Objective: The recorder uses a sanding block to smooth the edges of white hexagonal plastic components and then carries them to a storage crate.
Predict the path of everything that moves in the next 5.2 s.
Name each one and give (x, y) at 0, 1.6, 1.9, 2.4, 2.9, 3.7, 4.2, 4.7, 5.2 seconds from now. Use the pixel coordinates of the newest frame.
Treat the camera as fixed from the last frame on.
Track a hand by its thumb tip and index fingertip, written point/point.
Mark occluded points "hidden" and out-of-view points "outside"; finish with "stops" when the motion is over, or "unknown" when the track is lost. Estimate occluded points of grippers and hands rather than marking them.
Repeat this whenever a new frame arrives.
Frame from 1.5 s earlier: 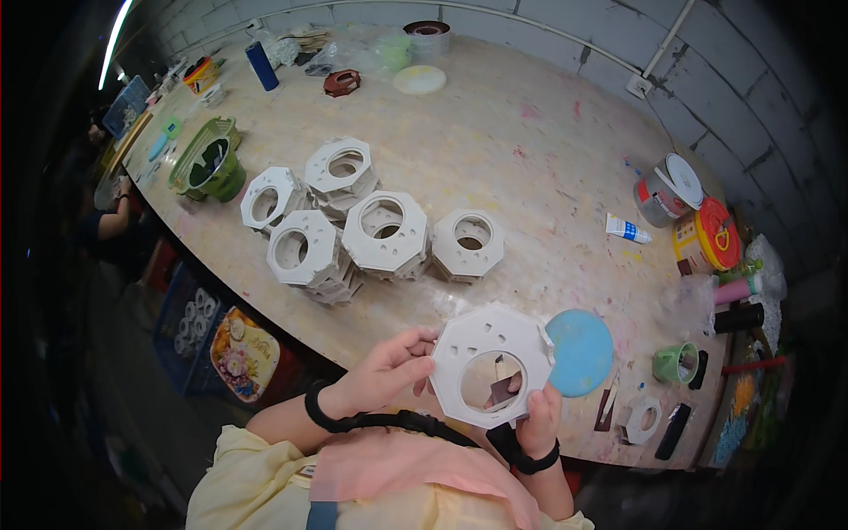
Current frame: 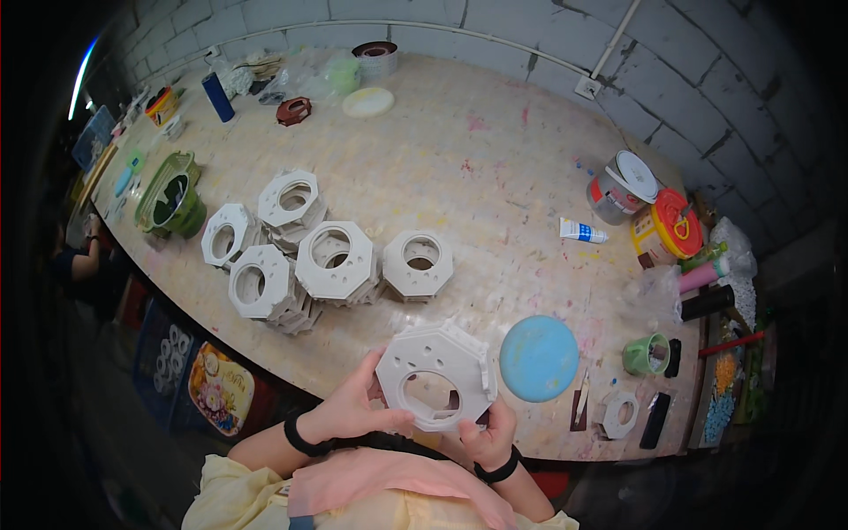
white octagonal plastic frame: (436, 378) (436, 388) (441, 387) (436, 396) (443, 387) (440, 398) (445, 390) (447, 391) (439, 387)
small brown sanding block: (454, 400) (466, 410) (467, 414) (451, 429) (466, 418) (461, 422) (459, 424) (458, 426) (471, 394)
left hand: (412, 419)/(401, 344) (417, 428)/(415, 397) (422, 441)/(421, 410) (420, 434)/(423, 405) (423, 433)/(432, 422) (428, 422)/(429, 412) (423, 442)/(421, 429) (412, 440)/(420, 410) (438, 436)/(433, 381)
right hand: (459, 419)/(465, 389) (448, 419)/(459, 402) (436, 419)/(451, 396) (420, 439)/(436, 409) (439, 431)/(451, 405) (421, 441)/(430, 424) (464, 409)/(452, 416) (435, 435)/(441, 415) (420, 432)/(443, 416)

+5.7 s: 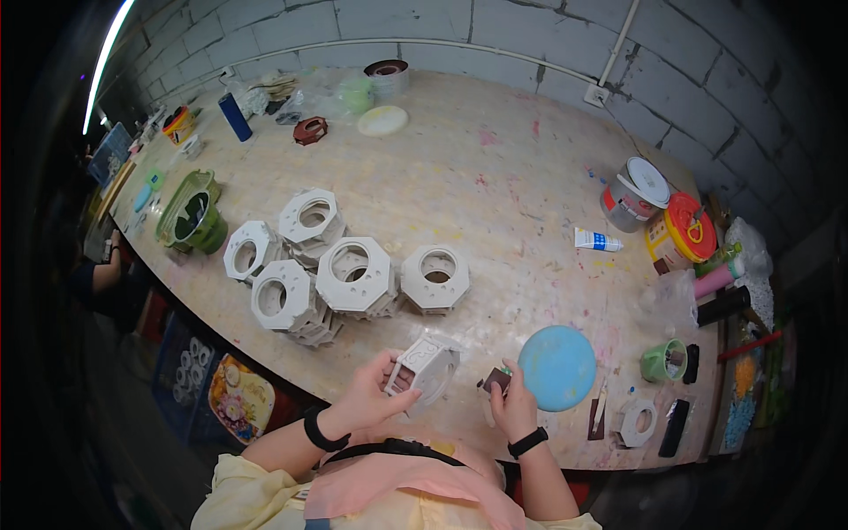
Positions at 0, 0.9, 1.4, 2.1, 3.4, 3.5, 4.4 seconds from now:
white octagonal plastic frame: (424, 372) (471, 328) (437, 266) stops
left hand: (419, 396)/(415, 362) (416, 374)/(419, 347) (327, 408)/(332, 386) (355, 391)/(372, 396) (418, 512)/(420, 511) (376, 491)/(378, 491) (323, 449)/(329, 451)
right hand: (490, 387)/(500, 370) (505, 330)/(508, 321) (474, 265)/(477, 266) (488, 394)/(489, 388) outside outside outside

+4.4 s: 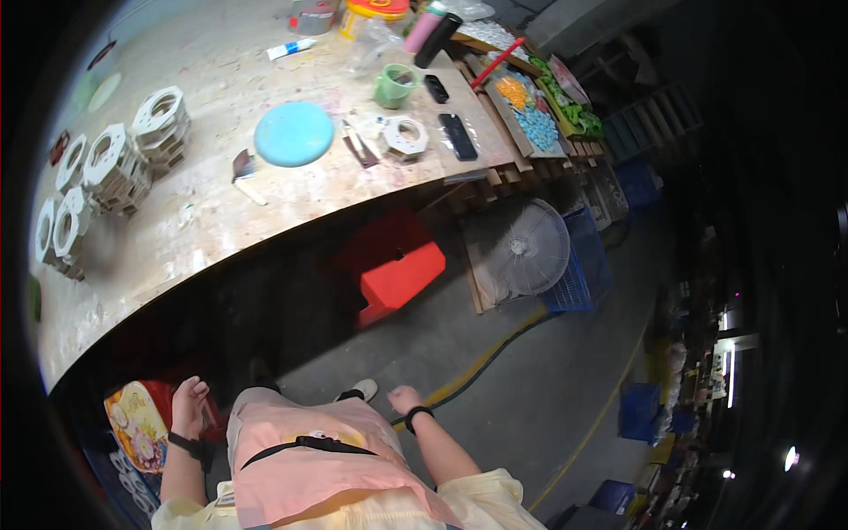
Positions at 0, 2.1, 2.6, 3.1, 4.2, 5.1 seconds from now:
stack of white octagonal frames: (49, 235) hidden hidden hidden (81, 291) (62, 263)
stack of white octagonal frames: (80, 228) (86, 240) (85, 239) (83, 234) (95, 244) (99, 235)
right hand: (388, 394)/(394, 397) (132, 234)/(145, 238) (130, 233)/(145, 236) (129, 232)/(144, 233) (149, 245)/(162, 243) (141, 266)/(158, 235)

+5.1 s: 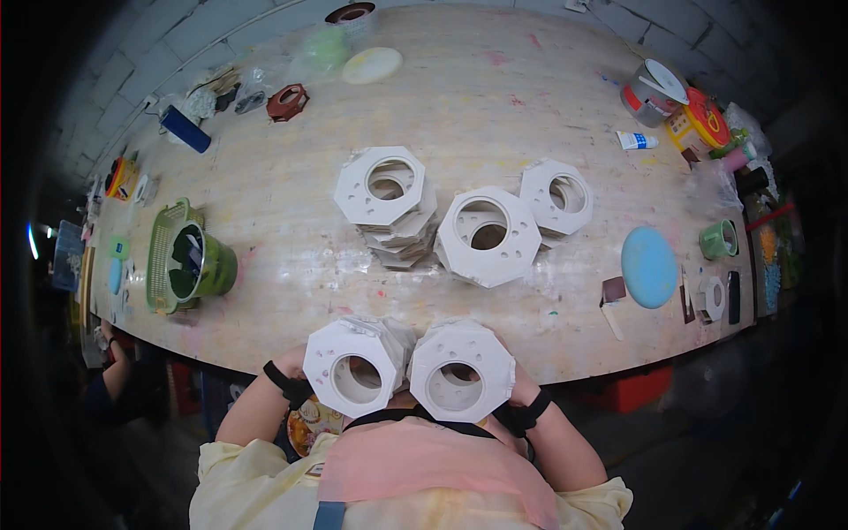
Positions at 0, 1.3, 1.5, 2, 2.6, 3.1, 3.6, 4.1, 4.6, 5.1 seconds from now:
stack of white octagonal frames: (359, 364) (466, 380) (536, 410) (672, 460) (721, 471) (728, 463) (740, 461) (757, 436) stops
left hand: (343, 325)/(366, 329) (471, 350)/(492, 358) (549, 380)/(560, 385) (681, 446)/(677, 454) (731, 459)/(725, 465) (732, 459)/(729, 461) (743, 456)/(742, 455) (758, 434)/(757, 431) stops

